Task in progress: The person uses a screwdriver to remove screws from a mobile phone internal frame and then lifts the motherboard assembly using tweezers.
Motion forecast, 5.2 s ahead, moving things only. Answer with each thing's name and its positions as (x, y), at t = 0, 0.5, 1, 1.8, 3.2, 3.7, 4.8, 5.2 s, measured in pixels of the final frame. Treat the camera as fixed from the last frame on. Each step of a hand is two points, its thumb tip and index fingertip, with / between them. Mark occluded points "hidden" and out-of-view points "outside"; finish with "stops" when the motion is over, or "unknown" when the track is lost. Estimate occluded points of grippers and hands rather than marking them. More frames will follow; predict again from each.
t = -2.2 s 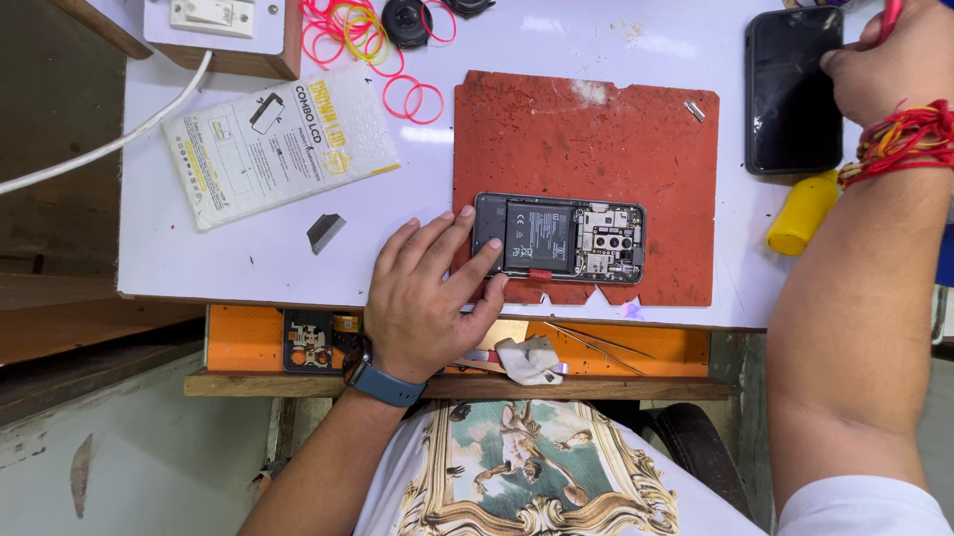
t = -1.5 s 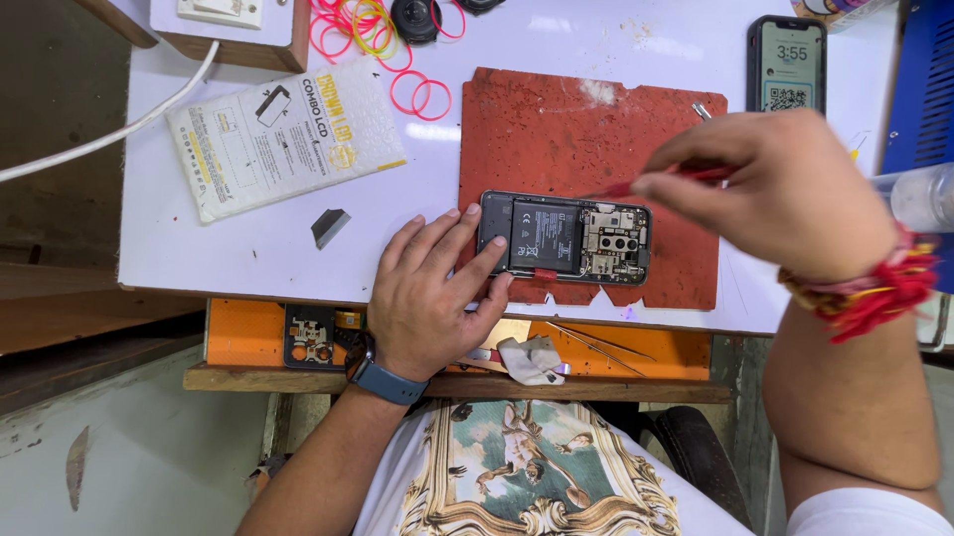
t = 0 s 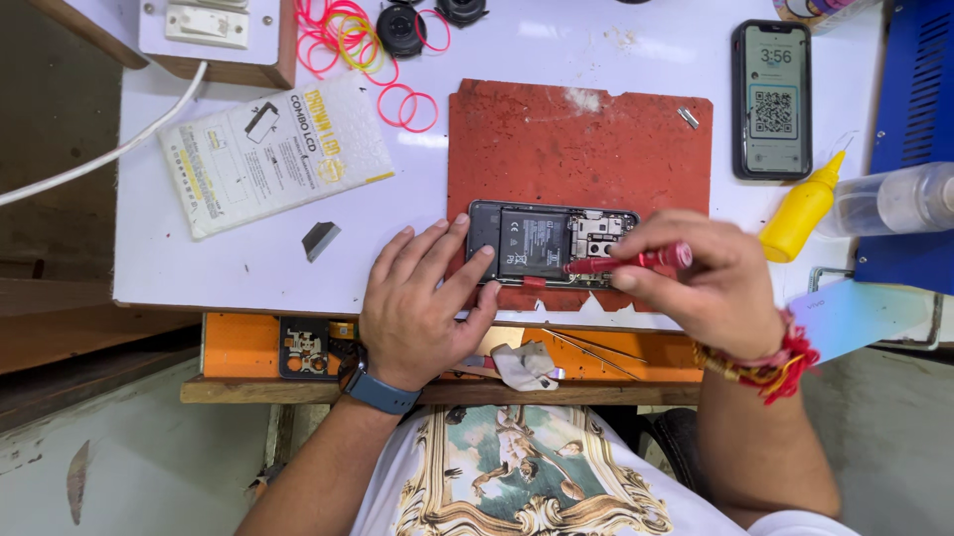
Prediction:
red precision screwdriver: (634, 261) (705, 237) (668, 285) (673, 273) (649, 263) (642, 265) (621, 258) (612, 232)
opened phone with exposed battery and motherboard: (553, 246) (553, 246) (552, 257) (547, 267) stops
left hand: (491, 284)/(485, 250) (495, 289)/(482, 223) (496, 309)/(474, 204) (498, 311)/(494, 230) (504, 309)/(500, 258) stops
right hand: (618, 276)/(621, 260) (684, 239)/(667, 255) (627, 293)/(644, 236) (652, 277)/(647, 254) (630, 277)/(625, 259) (627, 275)/(629, 267) (614, 272)/(619, 270) (610, 251)/(606, 252)

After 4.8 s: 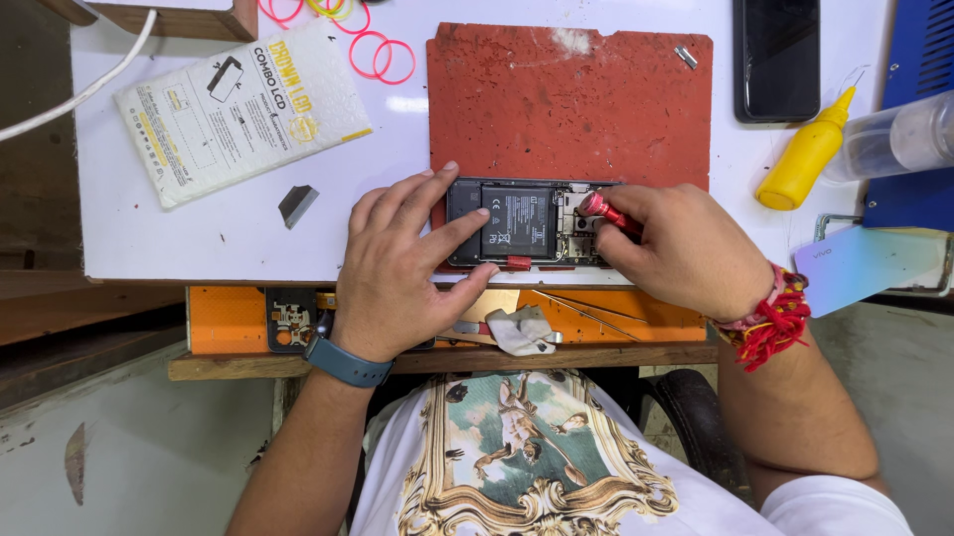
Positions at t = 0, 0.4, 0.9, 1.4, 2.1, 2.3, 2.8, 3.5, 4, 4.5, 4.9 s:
red precision screwdriver: (611, 214) (602, 187) (659, 224) (629, 220) (625, 239) (620, 240) (617, 229) (603, 217) (639, 222) (651, 224) (637, 220)
right hand: (604, 230)/(609, 227) (599, 207)/(596, 209) (630, 243)/(612, 229) (610, 233)/(607, 208) (624, 257)/(617, 232) (622, 258)/(614, 230) (610, 245)/(616, 223) (604, 238)/(615, 223) (629, 232)/(629, 206) (628, 223)/(629, 209) (613, 222)/(620, 210)

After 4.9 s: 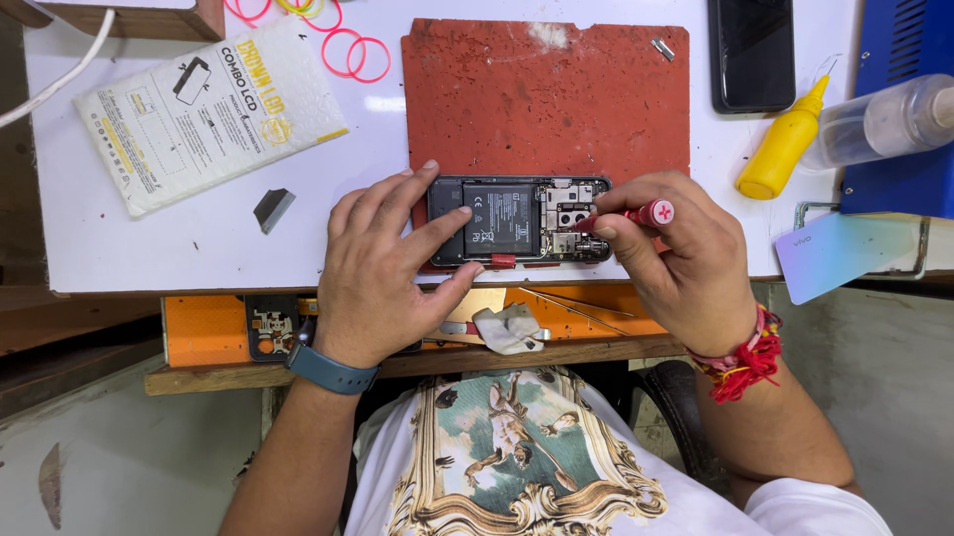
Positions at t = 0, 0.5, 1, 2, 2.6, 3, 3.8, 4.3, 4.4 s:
red precision screwdriver: (623, 219) (609, 211) (599, 221) (637, 216) hidden hidden hidden hidden hidden
right hand: (600, 221)/(606, 209) (589, 225)/(604, 213) (605, 238)/(598, 213) (631, 239)/(623, 207) (570, 248)/(535, 196) (548, 253)/(519, 207) (553, 241)/(533, 206) (541, 232)/(534, 208) (543, 233)/(532, 207)

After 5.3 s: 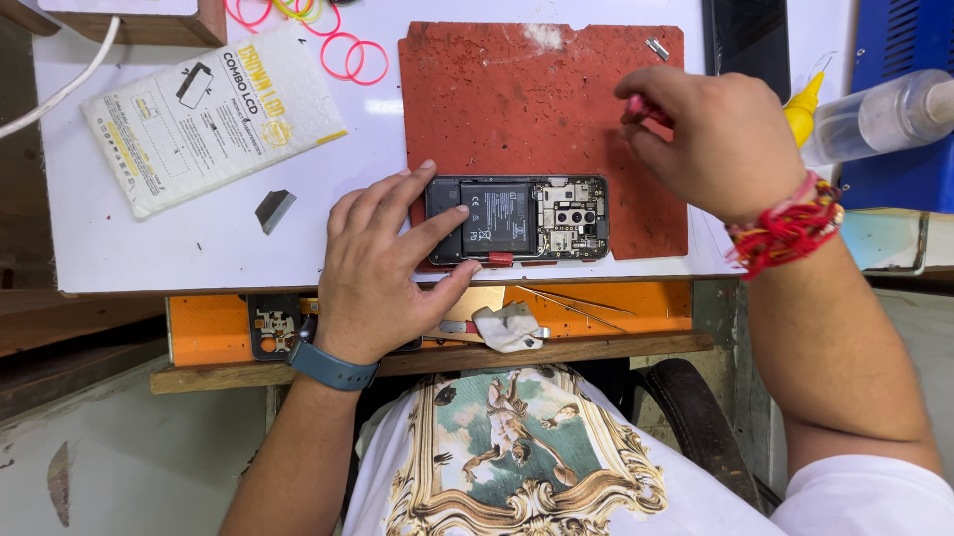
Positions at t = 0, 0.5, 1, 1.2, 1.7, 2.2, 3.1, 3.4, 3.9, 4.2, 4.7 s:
red precision screwdriver: (645, 112) (677, 194) (610, 245) (593, 248) (596, 242) (588, 248) (598, 250) (599, 253) (574, 255) (604, 243) (603, 273)
right hand: (628, 121)/(631, 95) (641, 218)/(605, 195) (588, 259)/(552, 205) (567, 262)/(541, 202) (568, 246)/(544, 203) (553, 262)/(544, 199) (579, 247)/(542, 205) (579, 253)/(544, 200) (549, 275)/(545, 192) (585, 241)/(553, 198) (592, 266)/(550, 208)

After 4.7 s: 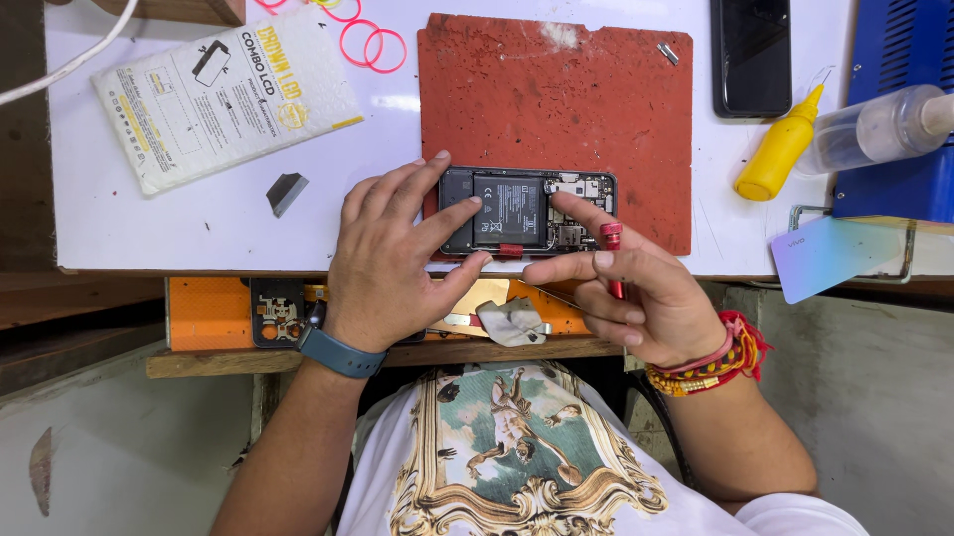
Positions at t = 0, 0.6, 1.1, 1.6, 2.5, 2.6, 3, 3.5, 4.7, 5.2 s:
red precision screwdriver: (614, 265) (613, 255) (618, 256) (582, 279) (596, 285) (603, 281) (596, 291) (598, 294) (592, 303) (600, 290)
right hand: (605, 258)/(563, 200) (607, 235)/(565, 185) (621, 231)/(569, 185) (548, 289)/(558, 206) (587, 277)/(558, 209) (602, 269)/(561, 208) (578, 297)/(556, 221) (596, 284)/(557, 229) (556, 307)/(561, 230) (575, 293)/(558, 230)

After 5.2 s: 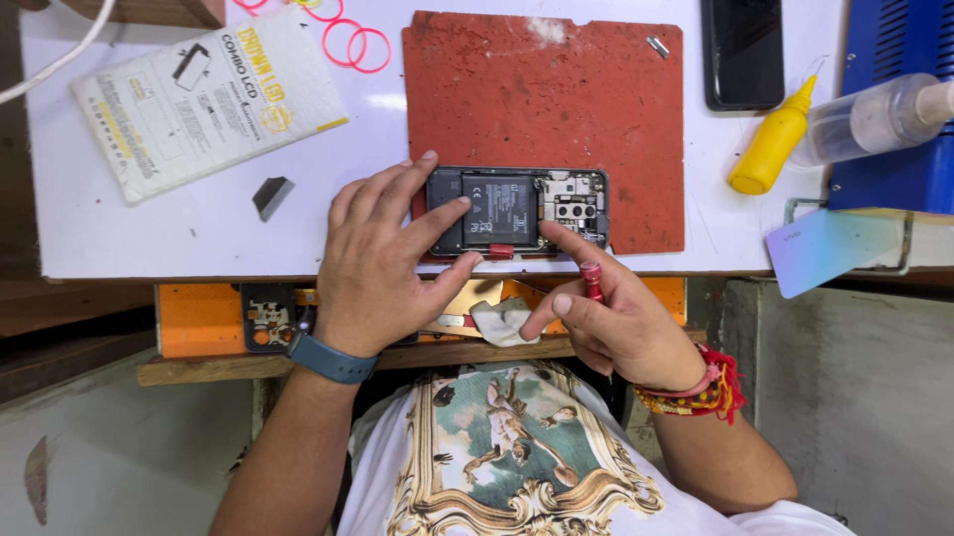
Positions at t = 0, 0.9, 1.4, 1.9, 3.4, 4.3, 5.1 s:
red precision screwdriver: (593, 290) (603, 293) (616, 280) (609, 295) (587, 290) (578, 262) (598, 265)
right hand: (567, 295)/(550, 229) (583, 290)/(555, 230) (609, 266)/(567, 236) (588, 294)/(559, 238) (544, 302)/(550, 226) (554, 251)/(554, 234) (561, 270)/(564, 234)

